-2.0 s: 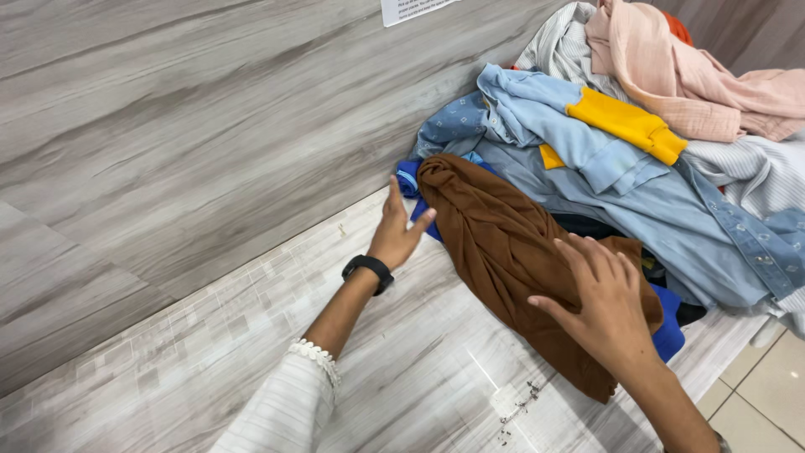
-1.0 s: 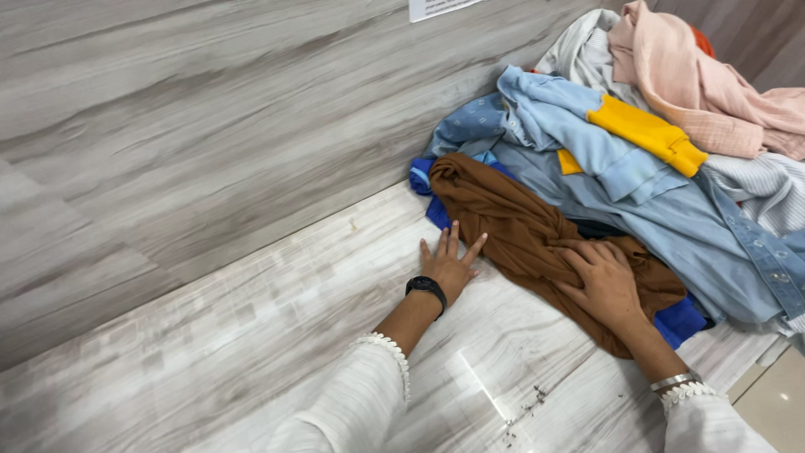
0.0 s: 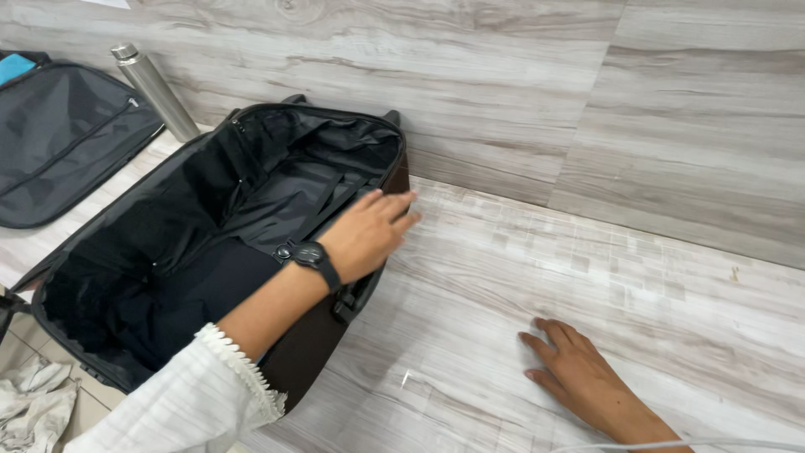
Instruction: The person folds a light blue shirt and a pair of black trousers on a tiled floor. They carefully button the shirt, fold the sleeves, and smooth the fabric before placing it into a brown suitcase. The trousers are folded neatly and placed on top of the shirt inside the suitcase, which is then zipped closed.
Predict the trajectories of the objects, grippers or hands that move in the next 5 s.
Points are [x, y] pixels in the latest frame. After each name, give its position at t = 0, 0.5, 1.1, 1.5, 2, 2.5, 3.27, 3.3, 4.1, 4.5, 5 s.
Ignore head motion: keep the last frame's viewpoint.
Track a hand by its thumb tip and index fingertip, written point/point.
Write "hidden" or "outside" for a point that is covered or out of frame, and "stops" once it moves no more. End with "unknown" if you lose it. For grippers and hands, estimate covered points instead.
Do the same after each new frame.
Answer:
light blue button-up shirt: [271, 312] [271, 312] [268, 339] [261, 332] [275, 237] [390, 238] [590, 339] [590, 338] [717, 252] [595, 279] [560, 330]
left hand: [393, 239]/[415, 215] [253, 235]/[244, 221] [306, 321]/[291, 252] [293, 296]/[294, 259] [276, 228]/[260, 156] [452, 289]/[486, 266] [600, 359]/[583, 298] [600, 359]/[582, 298] [599, 257]/[573, 221] [558, 233]/[524, 218] [511, 290]/[488, 265]
right hand: [528, 375]/[524, 338] [297, 310]/[287, 262] [284, 310]/[302, 293] [282, 312]/[298, 294] [332, 336]/[315, 293] [527, 339]/[529, 301] [698, 315]/[651, 322] [692, 315]/[649, 322] [763, 242]/[769, 228] [602, 355]/[576, 304] [636, 369]/[633, 327]

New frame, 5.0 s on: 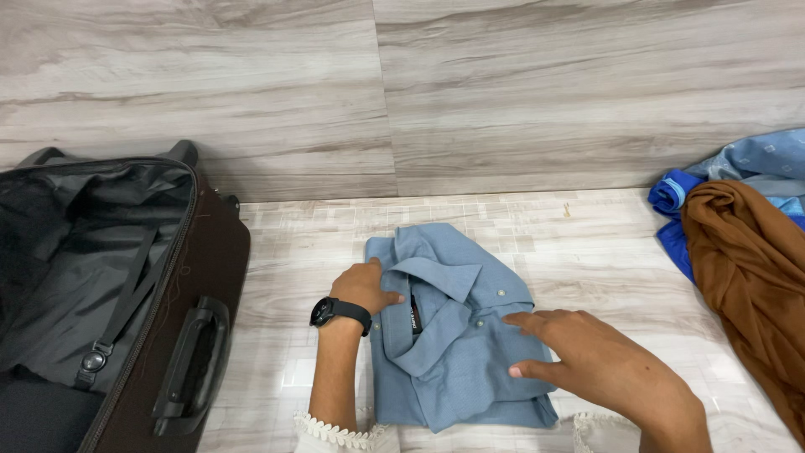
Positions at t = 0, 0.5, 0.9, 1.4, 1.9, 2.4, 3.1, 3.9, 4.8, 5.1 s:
light blue button-up shirt: [455, 330] [459, 327] [478, 326] [525, 305] [523, 311] [516, 304] [523, 303] [516, 301] [521, 317] [524, 314]
left hand: [401, 302]/[376, 280] [437, 268]/[427, 274] [500, 274]/[504, 258] [529, 335]/[492, 283] [483, 304]/[488, 282] [444, 276]/[443, 248] [492, 346]/[490, 324] [501, 317]/[478, 275] [456, 291]/[451, 275] [519, 345]/[476, 307]
right hand: [512, 372]/[508, 321] [471, 371]/[487, 286] [543, 307]/[552, 270] [706, 252]/[730, 229] [580, 292]/[592, 257] [568, 307]/[575, 270] [549, 323]/[554, 283] [519, 358]/[516, 330] [508, 300]/[501, 297] [510, 280]/[504, 270]

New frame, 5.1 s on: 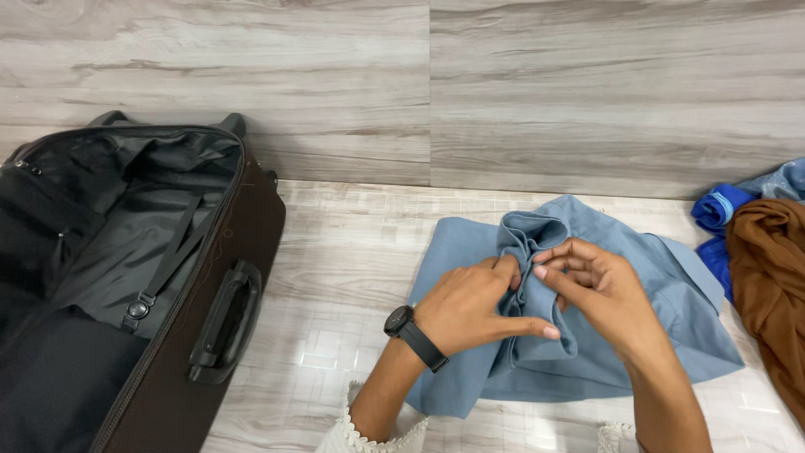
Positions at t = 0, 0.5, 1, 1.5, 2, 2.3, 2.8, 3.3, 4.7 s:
light blue button-up shirt: [553, 308] [565, 309] [572, 311] [574, 316] [572, 325] [567, 331] [563, 333] [566, 326] [559, 325]
left hand: [547, 337]/[505, 296] [496, 277]/[518, 234] [473, 234]/[502, 242] [491, 265]/[481, 266] [519, 269]/[506, 232] [525, 281]/[522, 269] [538, 287]/[531, 276] [543, 289]/[535, 277] [532, 299]/[532, 287]
right hand: [542, 273]/[536, 264] [576, 265]/[574, 239] [558, 281]/[581, 263] [556, 279]/[580, 242] [529, 297]/[539, 283] [539, 300]/[535, 296] [546, 312]/[539, 307] [545, 306]/[550, 301] [550, 300]/[586, 311]

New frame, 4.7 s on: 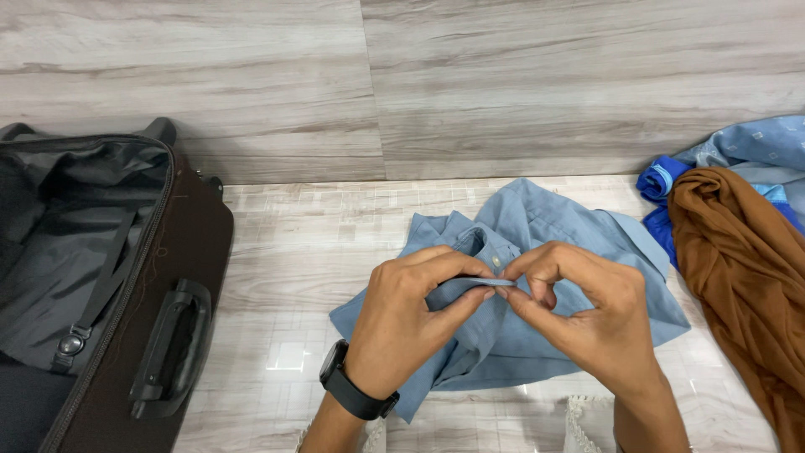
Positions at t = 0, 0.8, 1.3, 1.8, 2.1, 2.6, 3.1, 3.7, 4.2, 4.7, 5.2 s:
light blue button-up shirt: [516, 315] [508, 318] [507, 325] [508, 326] [504, 325] [505, 318] [516, 316] [471, 305] [470, 304] [482, 305] [508, 309]
left hand: [488, 292]/[488, 278] [480, 318]/[478, 301] [482, 302]/[479, 288] [492, 299]/[488, 295] [481, 288]/[487, 278] [482, 290]/[485, 283] [450, 300]/[474, 282] [260, 280]/[255, 264] [394, 277]/[374, 254] [436, 270]/[429, 245] [471, 286]/[466, 261]
right hand: [506, 290]/[540, 298] [497, 306]/[533, 316] [498, 307]/[536, 309] [502, 303]/[552, 309] [507, 295]/[547, 311] [510, 290]/[547, 309] [515, 275]/[540, 267] [499, 281]/[509, 254] [484, 307]/[482, 273] [476, 295]/[483, 269] [496, 278]/[500, 260]

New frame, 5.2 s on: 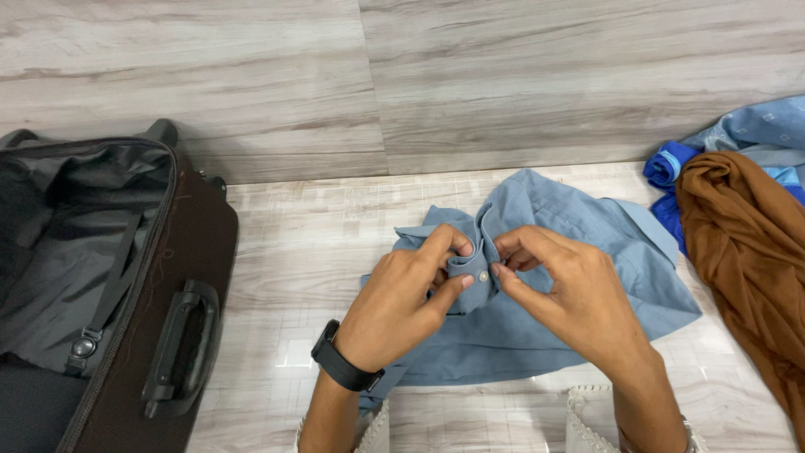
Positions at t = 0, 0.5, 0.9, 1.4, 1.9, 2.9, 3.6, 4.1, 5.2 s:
left hand: [471, 281]/[466, 255] [491, 271]/[484, 234] [484, 267]/[485, 240] [471, 266]/[483, 256] [473, 266]/[467, 265] [492, 288]/[488, 295] [493, 274]/[481, 269] [485, 281]/[480, 276] [467, 267]/[466, 257]
right hand: [496, 272]/[500, 253] [505, 267]/[510, 251] [507, 273]/[509, 257] [505, 268]/[509, 258] [488, 274]/[496, 256] [512, 293]/[520, 277] [505, 270]/[510, 255] [502, 284]/[507, 264] [557, 220]/[555, 233]

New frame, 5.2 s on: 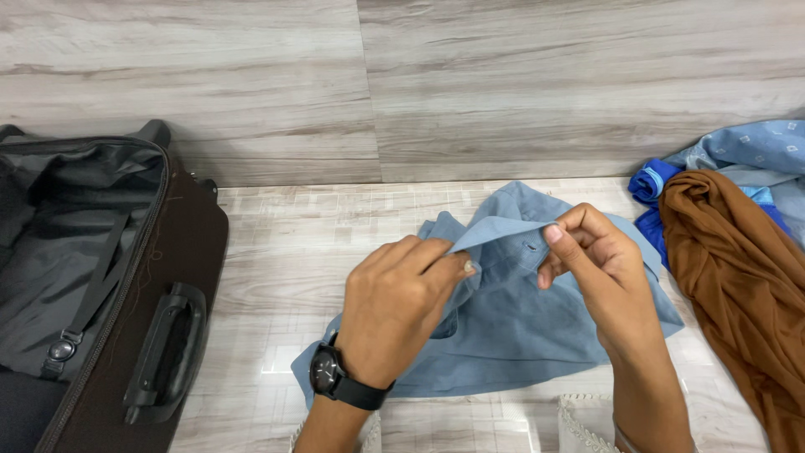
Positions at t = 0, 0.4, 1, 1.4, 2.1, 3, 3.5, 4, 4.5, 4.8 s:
light blue button-up shirt: [503, 308] [453, 293] [440, 300] [443, 299] [445, 301] [446, 302] [445, 312] [482, 284] [578, 260] [508, 253]
left hand: [463, 274]/[462, 265] [304, 218]/[292, 213] [326, 229]/[304, 198] [407, 282]/[394, 245] [468, 323]/[453, 311] [455, 271]/[460, 253] [445, 293]/[466, 290] [466, 283]/[464, 291] [415, 256]/[436, 219] [301, 215]/[296, 209]
right hand: [550, 231]/[549, 243] [552, 233]/[553, 227] [527, 288]/[538, 257] [507, 318]/[518, 297] [516, 274]/[531, 261] [487, 322]/[489, 221] [523, 323]/[528, 309] [616, 210]/[573, 208] [696, 211]/[701, 177] [613, 263]/[589, 207]

